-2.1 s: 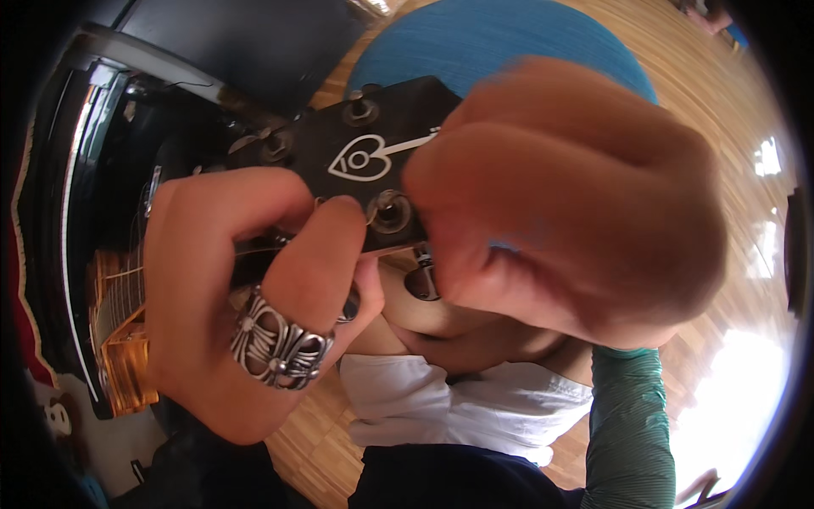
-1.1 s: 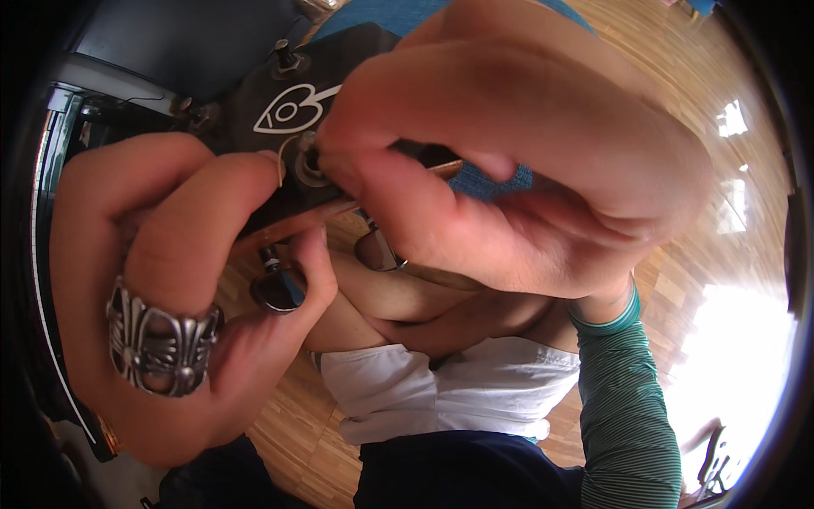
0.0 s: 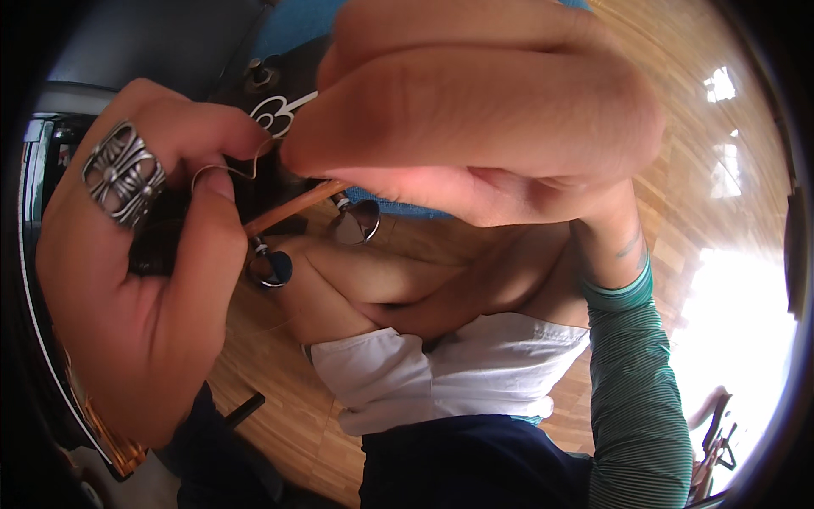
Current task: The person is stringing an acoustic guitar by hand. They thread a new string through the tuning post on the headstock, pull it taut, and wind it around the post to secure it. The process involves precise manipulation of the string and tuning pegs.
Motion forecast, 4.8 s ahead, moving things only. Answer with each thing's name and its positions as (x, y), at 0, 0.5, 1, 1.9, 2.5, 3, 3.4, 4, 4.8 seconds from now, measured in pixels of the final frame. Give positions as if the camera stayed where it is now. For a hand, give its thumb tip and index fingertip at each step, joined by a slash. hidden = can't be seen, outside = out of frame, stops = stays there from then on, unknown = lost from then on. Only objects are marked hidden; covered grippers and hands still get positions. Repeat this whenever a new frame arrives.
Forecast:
bronze guitar string: (254, 163) (309, 160) (311, 160) (307, 150) (319, 147) (294, 147) (283, 147) (260, 144) (292, 163)
metal tuning peg: (356, 221) (356, 221) (356, 221) (356, 221) (356, 221) (356, 221) (356, 221) (344, 192) (361, 213)
left hand: (206, 171)/(235, 156) (274, 173)/(278, 159) (280, 174)/(285, 166) (270, 169)/(286, 149) (274, 165)/(291, 146) (264, 171)/(269, 159) (260, 163)/(258, 157) (241, 168)/(236, 157) (270, 185)/(264, 170)
right hand: (371, 110)/(388, 110) (368, 133)/(386, 134) (366, 137)/(389, 139) (366, 137)/(396, 142) (386, 127)/(417, 136) (342, 95)/(399, 136) (390, 78)/(424, 108) (331, 223)/(385, 192) (364, 229)/(382, 202)

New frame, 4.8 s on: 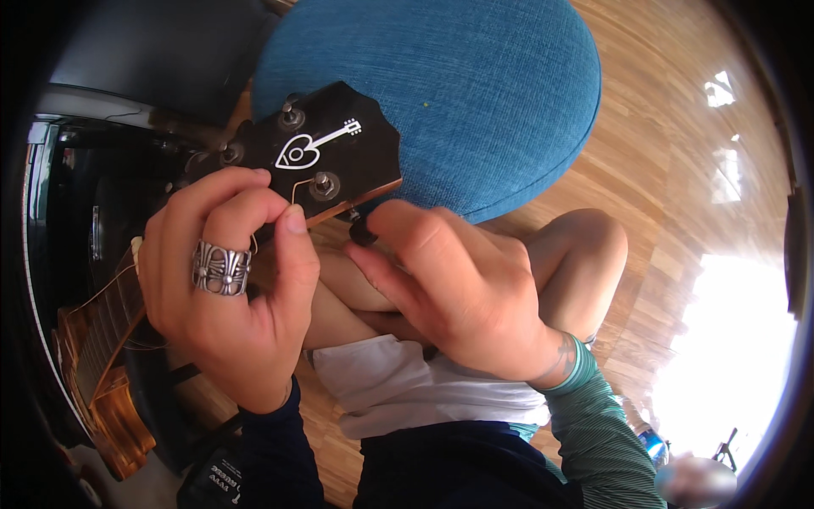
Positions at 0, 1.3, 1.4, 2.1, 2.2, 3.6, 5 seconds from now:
bronze guitar string: (295, 187) (300, 199) (297, 201) (311, 198) (315, 195) (308, 209) (318, 206)
metal tuning peg: (362, 230) (361, 241) (358, 243) (367, 228) (370, 225) (371, 250) (372, 251)
left hand: (274, 209)/(268, 195) (289, 217)/(284, 204) (287, 218)/(282, 205) (299, 216)/(293, 207) (303, 213)/(298, 204) (294, 225)/(291, 217) (309, 220)/(299, 214)
right hand: (365, 249)/(383, 225) (356, 258)/(389, 262) (356, 265)/(389, 267) (362, 235)/(367, 316) (376, 218)/(377, 303) (399, 223)/(359, 308) (370, 263)/(398, 261)

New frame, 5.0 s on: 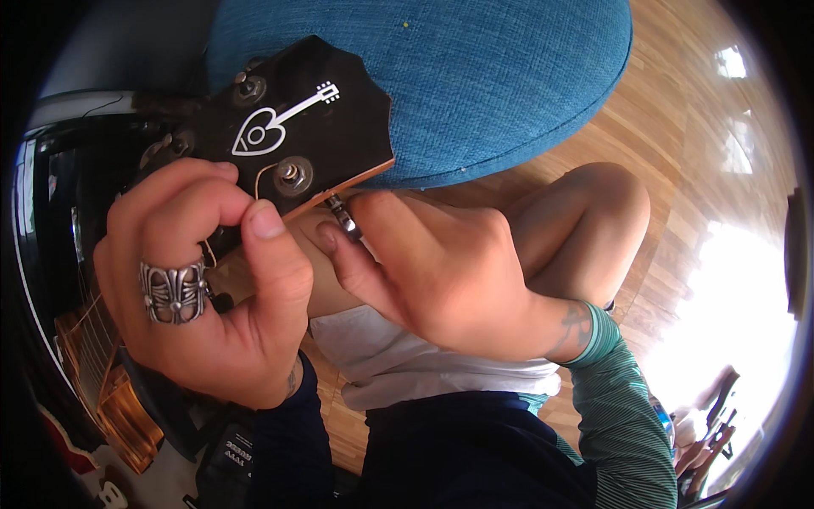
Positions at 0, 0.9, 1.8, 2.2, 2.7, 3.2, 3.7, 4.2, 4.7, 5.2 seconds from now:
bronze guitar string: (258, 177) (233, 170) (257, 164) (272, 163) (278, 162) (289, 158) (279, 166) stops
metal tuning peg: (346, 221) hidden (354, 207) (352, 213) (355, 213) (369, 206) (349, 208) (356, 211) (365, 207) (366, 209)
left hand: (248, 197)/(235, 192) (222, 191)/(212, 181) (256, 187)/(235, 182) (258, 186)/(233, 181) (265, 186)/(240, 182) (269, 180)/(251, 176) (265, 181)/(239, 187) (263, 186)/(234, 198) (269, 186)/(243, 193) (263, 193)/(237, 196)
right hand: (345, 236)/(381, 231) (318, 197)/(343, 298) (332, 231)/(352, 227) (367, 193)/(335, 252) (400, 159)/(347, 262) (335, 224)/(375, 261) (369, 197)/(339, 274) (396, 148)/(326, 283) (411, 149)/(339, 272) (436, 148)/(346, 261)

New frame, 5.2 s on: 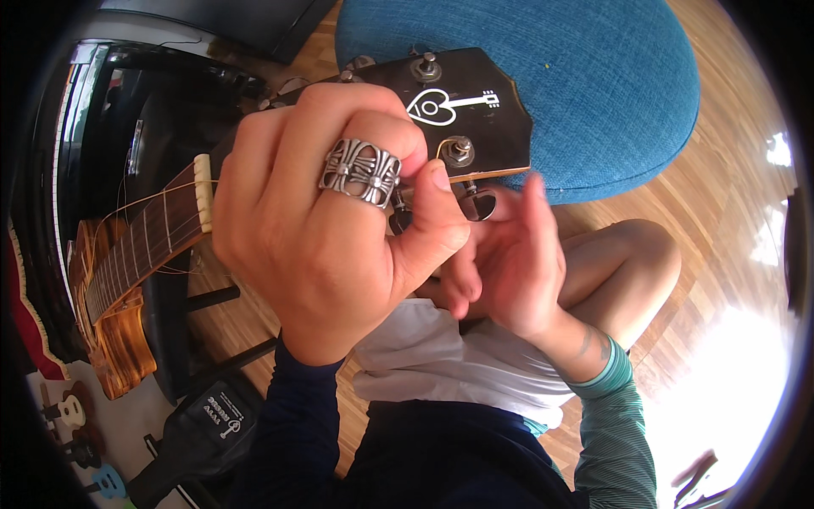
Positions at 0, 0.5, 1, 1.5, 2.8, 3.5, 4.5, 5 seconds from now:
bronze guitar string: (440, 148) (428, 144) (392, 120) (416, 152) (421, 159) (416, 155) (427, 148) (428, 145)
metal tuning peg: (478, 204) (467, 201) (449, 196) (449, 196) (449, 196) (449, 196) (461, 197) (476, 192)
left hand: (415, 161)/(401, 154) (404, 157)/(395, 152) (353, 138)/(355, 140) (360, 139)/(395, 101) (393, 157)/(444, 127) (374, 150)/(424, 122) (392, 164)/(426, 147) (397, 166)/(426, 152)
right hand: (543, 173)/(444, 243) (437, 215)/(473, 244) (434, 246)/(491, 213) (439, 214)/(474, 138) (441, 214)/(471, 149) (438, 213)/(471, 153) (494, 181)/(391, 264) (462, 197)/(448, 251)

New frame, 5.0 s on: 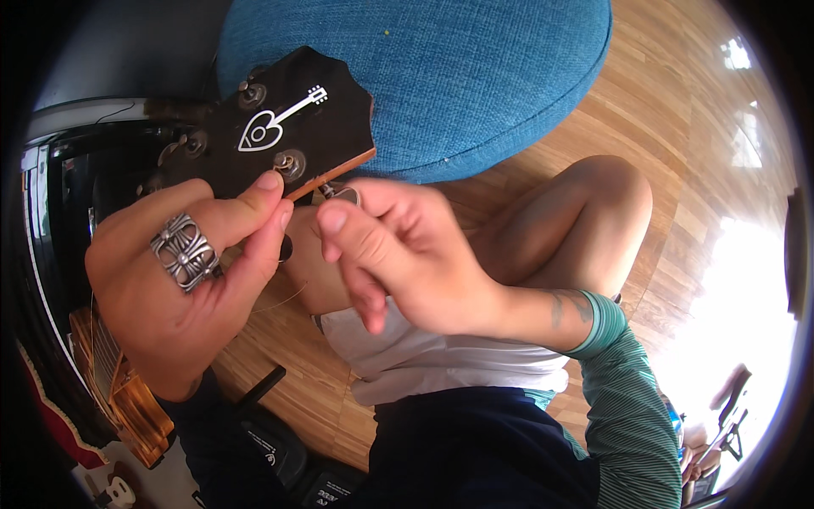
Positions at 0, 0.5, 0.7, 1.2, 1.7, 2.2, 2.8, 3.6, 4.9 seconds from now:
right hand: (329, 209)/(343, 263) (350, 177)/(315, 278) (322, 239)/(369, 241) (337, 228)/(365, 244) (320, 236)/(356, 235) (316, 239)/(363, 234) (322, 231)/(366, 231) (337, 193)/(344, 288) (315, 230)/(354, 243)

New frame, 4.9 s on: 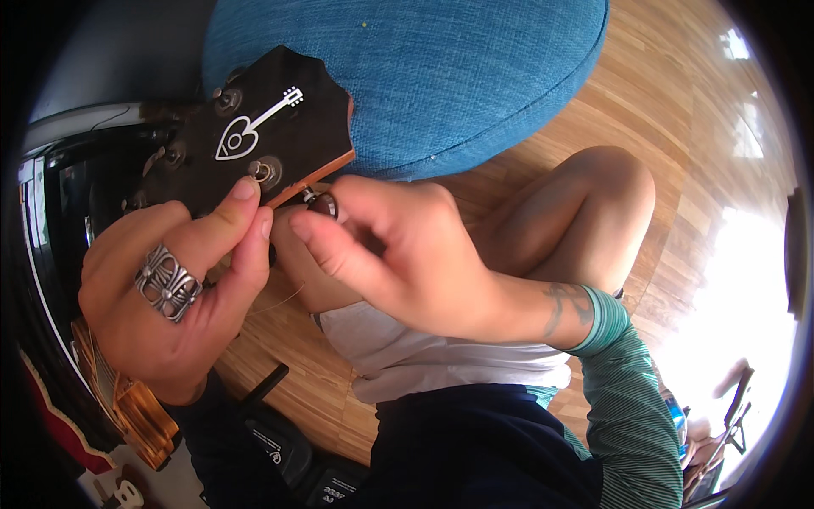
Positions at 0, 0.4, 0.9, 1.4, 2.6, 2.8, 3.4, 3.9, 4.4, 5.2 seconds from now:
bronze guitar string: (256, 176) (262, 169) (264, 172) (267, 171) (266, 161) (268, 164) (262, 171) (255, 172) (251, 173) (247, 180)
left hand: (239, 207)/(243, 184) (244, 200)/(247, 175) (245, 204)/(244, 186) (248, 214)/(252, 183) (245, 210)/(255, 176) (239, 205)/(245, 175) (259, 188)/(227, 185) (254, 194)/(224, 217) (240, 185)/(205, 230) (240, 202)/(198, 240)
right hand: (302, 233)/(346, 244) (311, 209)/(346, 257) (320, 180)/(353, 158) (304, 204)/(320, 164) (301, 165)/(292, 137) (295, 175)/(296, 139) (303, 171)/(291, 135) (292, 169)/(278, 142) (300, 175)/(288, 167) (307, 184)/(306, 170)

